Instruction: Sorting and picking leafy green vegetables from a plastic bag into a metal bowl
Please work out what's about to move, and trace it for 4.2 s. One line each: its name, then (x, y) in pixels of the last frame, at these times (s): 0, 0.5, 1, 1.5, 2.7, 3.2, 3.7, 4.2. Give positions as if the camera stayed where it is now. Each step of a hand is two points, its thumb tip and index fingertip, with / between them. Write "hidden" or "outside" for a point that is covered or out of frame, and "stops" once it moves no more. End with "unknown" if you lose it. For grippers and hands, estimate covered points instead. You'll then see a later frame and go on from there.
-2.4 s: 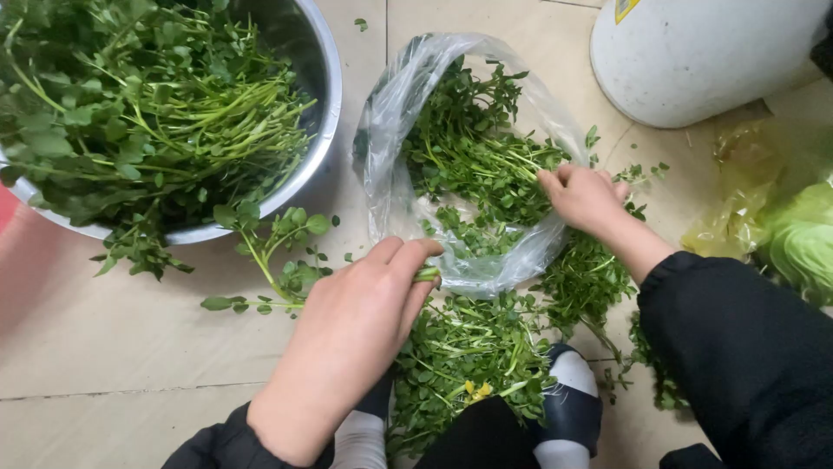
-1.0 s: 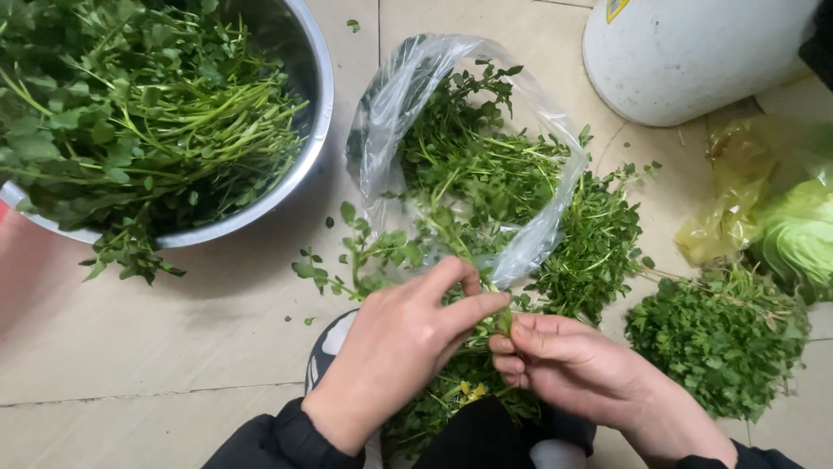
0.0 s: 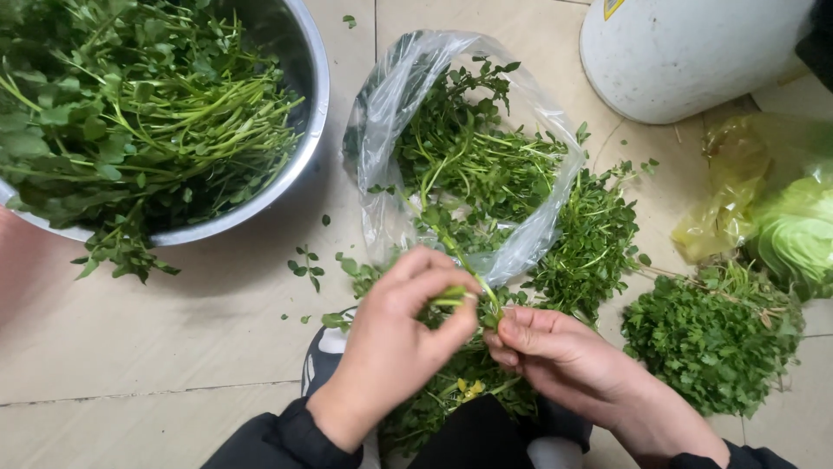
bunch of leafy green stems: (367, 289) (279, 258) (345, 250) (388, 257) (373, 261) (371, 254) (345, 267) (365, 269)
leafy green sprig: (456, 250) (439, 244) (436, 267) hidden hidden hidden hidden hidden
leafy green sprig: hidden hidden hidden hidden (494, 145) (499, 135) (484, 194) (463, 221)
left hand: (474, 306)/(477, 293) (410, 259)/(414, 235) (444, 297)/(448, 278) (408, 247)/(421, 225) (365, 235)/(393, 208) (382, 258)/(415, 225) (452, 293)/(466, 267) (471, 308)/(481, 277)
right hand: (501, 328)/(512, 344) (505, 329)/(522, 339) (507, 332)/(507, 337) (504, 341)/(496, 344) (532, 183)/(538, 175) (544, 157)/(541, 169) (545, 264)/(523, 265) (516, 304)/(500, 304)

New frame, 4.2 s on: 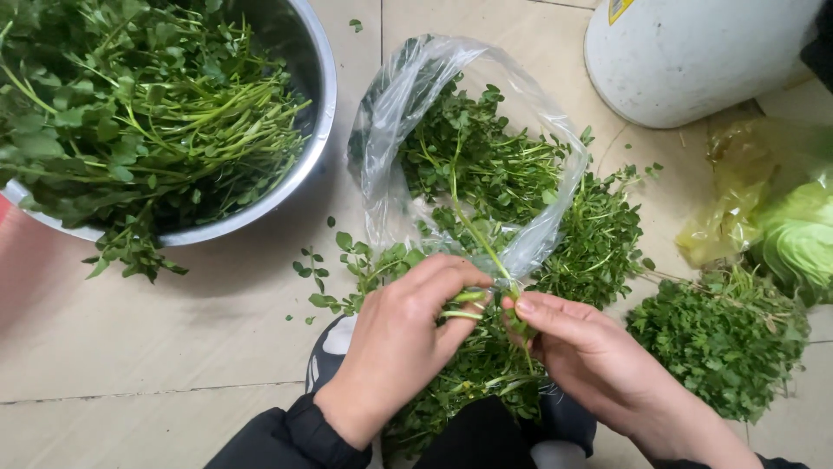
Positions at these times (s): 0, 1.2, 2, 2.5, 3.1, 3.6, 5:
bunch of leafy green stems: (371, 271) (365, 250) (379, 229) (318, 247) (267, 262) (267, 263) (310, 263)
leafy green sprig: (469, 224) (449, 257) hidden hidden hidden hidden hidden
long curved leafy sprig: hidden hidden hidden hidden hidden (507, 173) (480, 185)
left hand: (476, 311)/(487, 280) (441, 310)/(477, 275) (345, 194)/(373, 191) (290, 209)/(327, 179) (358, 275)/(382, 237) (359, 275)/(383, 240) (444, 293)/(448, 271)
right hand: (520, 308)/(504, 307) (507, 346)/(492, 347) (530, 361)/(522, 327) (554, 157)/(551, 166) (548, 198)/(549, 188) (545, 203)/(557, 182) (556, 253)/(547, 253)

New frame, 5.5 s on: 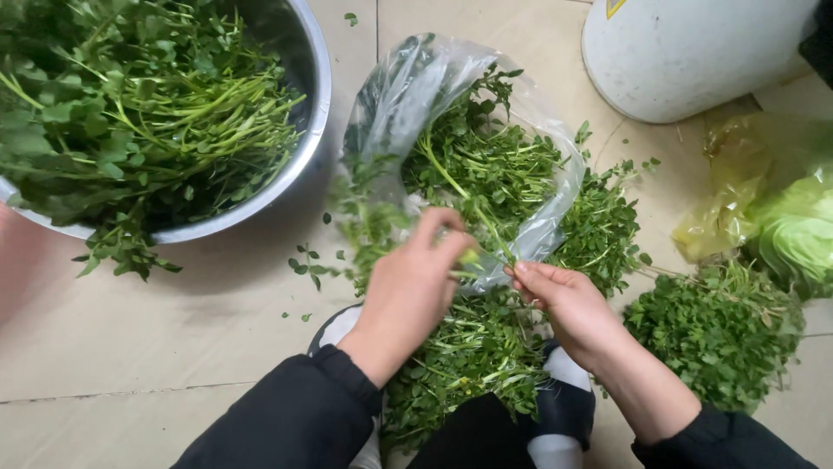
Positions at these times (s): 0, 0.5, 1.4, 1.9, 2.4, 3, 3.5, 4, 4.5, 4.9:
bunch of leafy green stems: (371, 228) (343, 281) (343, 283) (340, 285) (331, 241) (358, 240) (360, 238) (363, 239) (198, 135) (110, 80)
long curved leafy sprig: (458, 193) (459, 197) (441, 206) (442, 207) (444, 211) (448, 221) (434, 226) (464, 195) (480, 187) (471, 191)
left hand: (445, 269)/(471, 248) (459, 275)/(452, 262) (444, 246)/(457, 257) (447, 263)/(460, 263) (435, 270)/(463, 237) (446, 298)/(461, 281) (452, 304)/(476, 285) (329, 215)/(348, 174) unknown
right hand: (518, 266)/(507, 273) (503, 269)/(494, 287) (482, 293)/(466, 297) (483, 295)/(473, 297) (483, 300)/(475, 302) (482, 300)/(474, 305) (478, 308)/(475, 316) (514, 275)/(504, 275) (530, 272)/(519, 270) (516, 277)/(509, 274)

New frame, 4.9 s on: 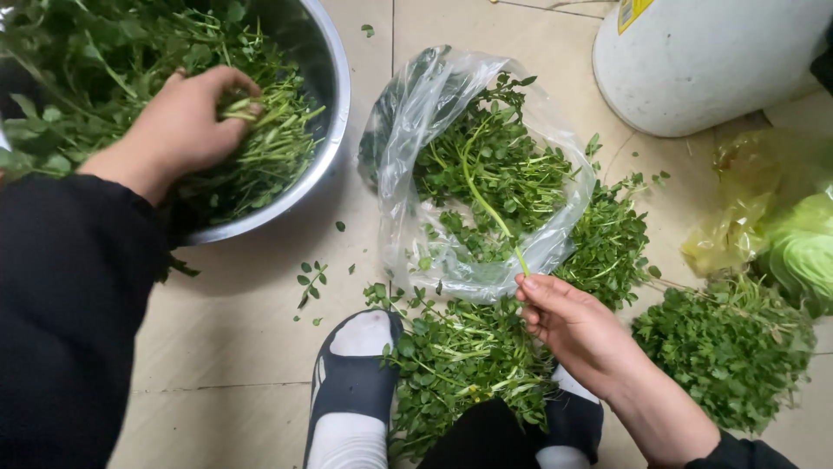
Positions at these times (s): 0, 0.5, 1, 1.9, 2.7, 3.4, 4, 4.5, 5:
long curved leafy sprig: (482, 199) (475, 202) (453, 205) (366, 229) (320, 292) stops
forked leafy green sprig: hidden hidden hidden hidden hidden hidden (507, 183) (509, 180) (529, 166)
left hand: (241, 120)/(255, 92) (426, 216)/(438, 201) (468, 237)/(486, 227) (385, 207)/(400, 202) (437, 264)/(437, 252) (457, 289)/(453, 272) (455, 291)/(451, 274) (456, 291)/(451, 273) (462, 293)/(455, 275)
right hand: (525, 286)/(518, 283) (531, 303)/(521, 299) (563, 308)/(554, 301) (554, 314)/(544, 307) (541, 208)/(544, 200) (539, 214)/(537, 200) (546, 204)/(547, 209) (551, 206)/(552, 205) (587, 229)/(573, 231)

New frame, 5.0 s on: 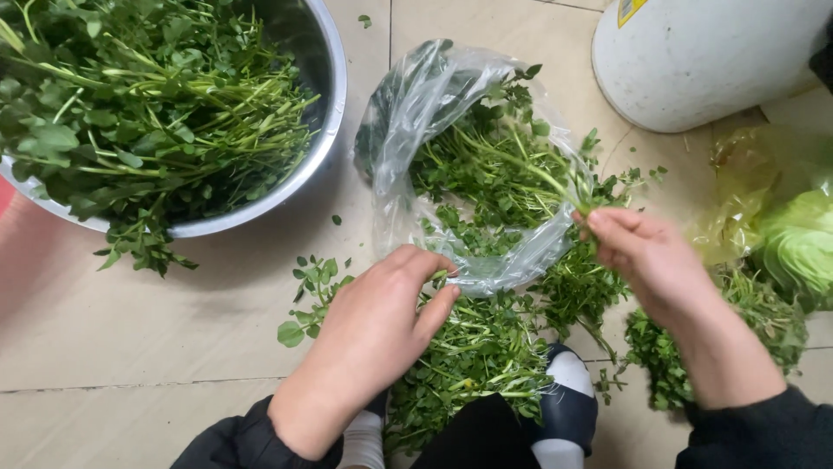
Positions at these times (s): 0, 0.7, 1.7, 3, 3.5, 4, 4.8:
long curved leafy sprig: (320, 293) (378, 256) (354, 295) outside hidden hidden hidden
forked leafy green sprig: (527, 163) (465, 206) (467, 215) (500, 201) (487, 253) (512, 281) (555, 280)
left hand: (460, 291)/(452, 273) (473, 280)/(500, 249) (431, 237)/(427, 220) (217, 22)/(228, 2) (236, 173)/(172, 13) (196, 185)/(156, 62) (600, 322)/(612, 298)
right hand: (585, 226)/(571, 228) (513, 295)/(501, 289) (516, 289)/(510, 287) (564, 274)/(550, 273) (557, 324)/(538, 316) (622, 356)/(607, 356) (584, 337)/(562, 321)

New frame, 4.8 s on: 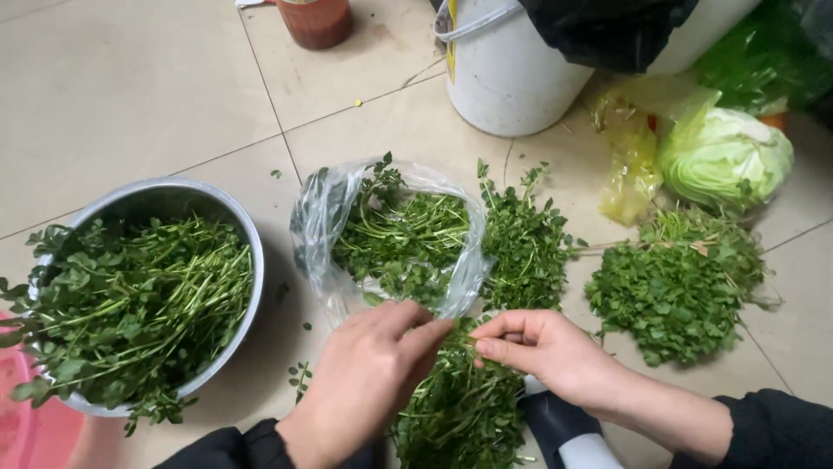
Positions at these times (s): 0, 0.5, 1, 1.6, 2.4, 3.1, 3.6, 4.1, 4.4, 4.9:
forked leafy green sprig: (423, 319) (409, 312) (416, 334) (369, 326) (289, 270) (337, 303) (352, 322) (375, 328) stops
leafy green sprig: hidden hidden hidden hidden hidden hidden hidden (412, 241) (401, 230) (412, 297)
left hand: (442, 341)/(445, 320) (443, 345)/(438, 339) (329, 300)/(337, 289) (405, 358)/(411, 331) (262, 266)/(281, 254) (338, 294)/(361, 284) (357, 325)/(373, 314) (377, 337)/(397, 317) (377, 335)/(389, 318) (391, 317)/(397, 296)
right hand: (478, 347)/(466, 341) (463, 361)/(454, 355) (520, 344)/(511, 340) (470, 350)/(467, 351) (467, 420)/(456, 424) (452, 235)/(453, 229) (453, 257)/(447, 236) (457, 250)/(461, 237) (455, 227)/(453, 218) (506, 320)/(496, 317)

